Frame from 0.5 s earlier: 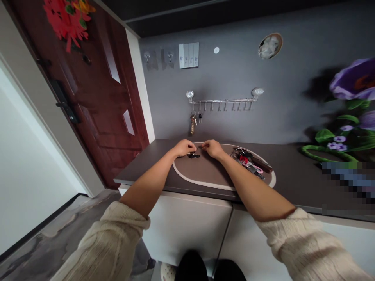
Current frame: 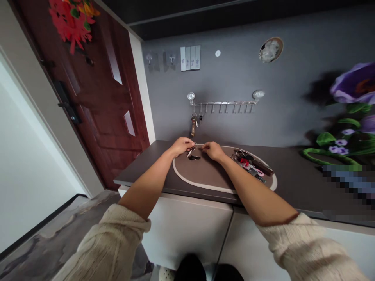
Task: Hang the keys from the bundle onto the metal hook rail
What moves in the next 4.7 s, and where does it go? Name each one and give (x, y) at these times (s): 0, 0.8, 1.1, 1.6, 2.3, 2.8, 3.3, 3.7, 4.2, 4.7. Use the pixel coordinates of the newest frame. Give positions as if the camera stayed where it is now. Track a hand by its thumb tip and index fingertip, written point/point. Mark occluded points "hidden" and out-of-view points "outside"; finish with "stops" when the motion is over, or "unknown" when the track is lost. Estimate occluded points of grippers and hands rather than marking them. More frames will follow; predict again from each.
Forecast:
small bunch of silver keys: (190, 151) (196, 145) (198, 144) (203, 133) (206, 118) stops
pair of black-headed keys: (195, 158) (195, 158) (195, 158) (195, 158) (195, 158) (195, 158) (195, 158) (195, 157) (194, 152) (195, 146)
left hand: (196, 144)/(195, 146) (196, 140)/(196, 140) (197, 140)/(198, 140) (197, 140)/(196, 140) (196, 144)/(195, 146) (196, 144)/(194, 144) (196, 148)/(196, 148) (196, 159)/(198, 156) (197, 150)/(196, 150) (195, 143)/(195, 142)
right hand: (204, 151)/(201, 150) (198, 141)/(198, 143) (200, 139)/(200, 141) (207, 127)/(207, 130) (210, 111)/(208, 115) (210, 115)/(209, 118) unknown

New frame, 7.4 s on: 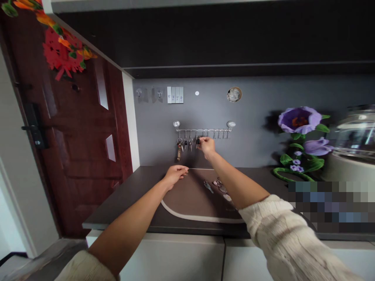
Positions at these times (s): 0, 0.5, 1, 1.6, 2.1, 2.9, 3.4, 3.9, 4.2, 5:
silver key on small ring: (208, 187) (208, 187) (208, 187) (208, 187) (207, 186) (203, 176) (202, 173) (203, 170) (207, 164) (204, 144)
left hand: (189, 169)/(189, 169) (189, 169)/(190, 170) (189, 172)/(189, 173) (204, 181)/(205, 177) (205, 181)/(206, 182) (202, 170)/(201, 170) (200, 167)/(199, 166) (202, 166)/(202, 166) (202, 168)/(201, 169) (201, 168)/(200, 170)

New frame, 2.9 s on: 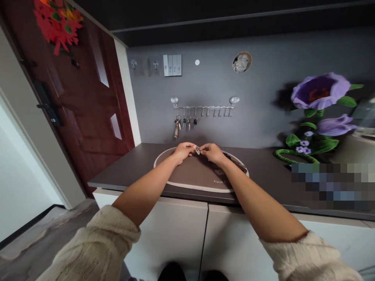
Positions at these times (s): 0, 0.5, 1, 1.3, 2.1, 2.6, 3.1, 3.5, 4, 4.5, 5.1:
silver key on small ring: (197, 151) (196, 149) (198, 145) (202, 140) (203, 122) stops
left hand: (198, 147)/(197, 147) (196, 143)/(196, 143) (197, 142)/(198, 143) (198, 145)/(197, 146) (198, 145)/(196, 147) (197, 145)/(196, 147) (199, 149)/(199, 150) (206, 156)/(204, 156) (214, 160)/(212, 161) (207, 156)/(208, 157) (206, 149)/(206, 148)
right hand: (202, 152)/(199, 151) (198, 146)/(197, 148) (201, 144)/(200, 146) (205, 135)/(204, 138) (206, 115)/(204, 116) (205, 119)/(203, 120) (207, 128)/(206, 128) (212, 150)/(212, 150) (215, 155)/(213, 156) (214, 154)/(212, 155) (210, 149)/(210, 150)

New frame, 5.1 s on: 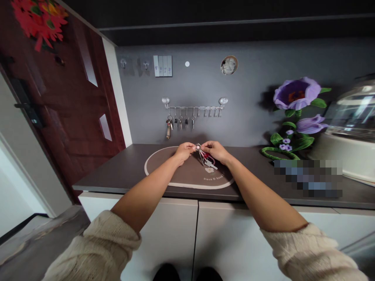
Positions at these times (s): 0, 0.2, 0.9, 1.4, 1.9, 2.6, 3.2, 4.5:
keys with pink loop strap: (203, 155) (203, 154) (203, 153) (201, 151) (199, 146) (202, 125) (198, 124) (200, 127)
left hand: (197, 148)/(197, 147) (197, 148)/(196, 147) (197, 146)/(198, 144) (197, 143)/(198, 143) (194, 140)/(196, 140) (192, 141)/(193, 143) (191, 141)/(192, 143) (194, 145)/(195, 145)
right hand: (201, 147)/(201, 149) (200, 147)/(201, 147) (203, 143)/(203, 144) (201, 142)/(201, 144) (200, 137)/(202, 140) (205, 117)/(203, 119) (202, 115)/(201, 117) (201, 123)/(201, 122)

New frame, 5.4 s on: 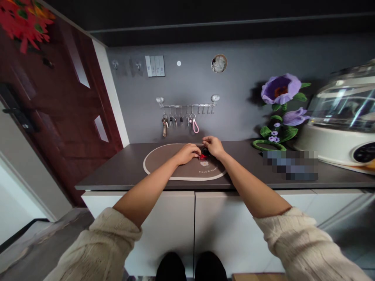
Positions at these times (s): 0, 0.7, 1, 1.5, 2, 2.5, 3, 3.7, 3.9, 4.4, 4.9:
keys with red tag: (202, 157) (196, 153) (193, 148) (191, 145) (192, 145) (194, 144) (199, 138) (202, 121) (201, 118) (199, 117) (199, 121)
left hand: (199, 156)/(203, 157) (193, 149)/(196, 149) (192, 144)/(192, 143) (191, 139)/(190, 138) (193, 139)/(192, 138) (195, 141)/(193, 138) (192, 145)/(193, 142) (192, 141)/(192, 142) stops
right hand: (204, 143)/(202, 140) (202, 144)/(201, 142) (200, 143)/(199, 141) (195, 143)/(195, 143) (195, 142)/(194, 142) (197, 140)/(196, 140) (203, 132)/(202, 133) (203, 109)/(203, 114) (203, 110)/(201, 113) (202, 111)/(199, 114) (202, 117)/(201, 116)

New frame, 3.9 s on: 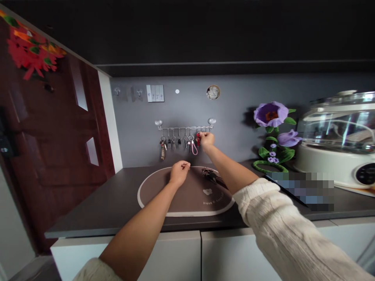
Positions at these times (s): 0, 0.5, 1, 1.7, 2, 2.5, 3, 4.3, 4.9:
dark key bunch with brown strap: (212, 175) (212, 175) (212, 175) (212, 175) (212, 178) (209, 177) (208, 176) (207, 167) (203, 156)
left hand: (190, 164)/(190, 166) (189, 163)/(190, 165) (189, 163)/(190, 165) (193, 170)/(193, 170) (194, 172)/(194, 172) (198, 170)/(199, 169) (202, 168)/(202, 168) (200, 160)/(199, 160) (196, 160)/(195, 160)
right hand: (200, 132)/(198, 135) (200, 133)/(197, 136) (200, 139)/(198, 138) (203, 158)/(203, 158) (206, 172)/(207, 173) (207, 173)/(207, 175) (206, 167)/(207, 169) (207, 157)/(207, 159) (205, 142)/(205, 144)

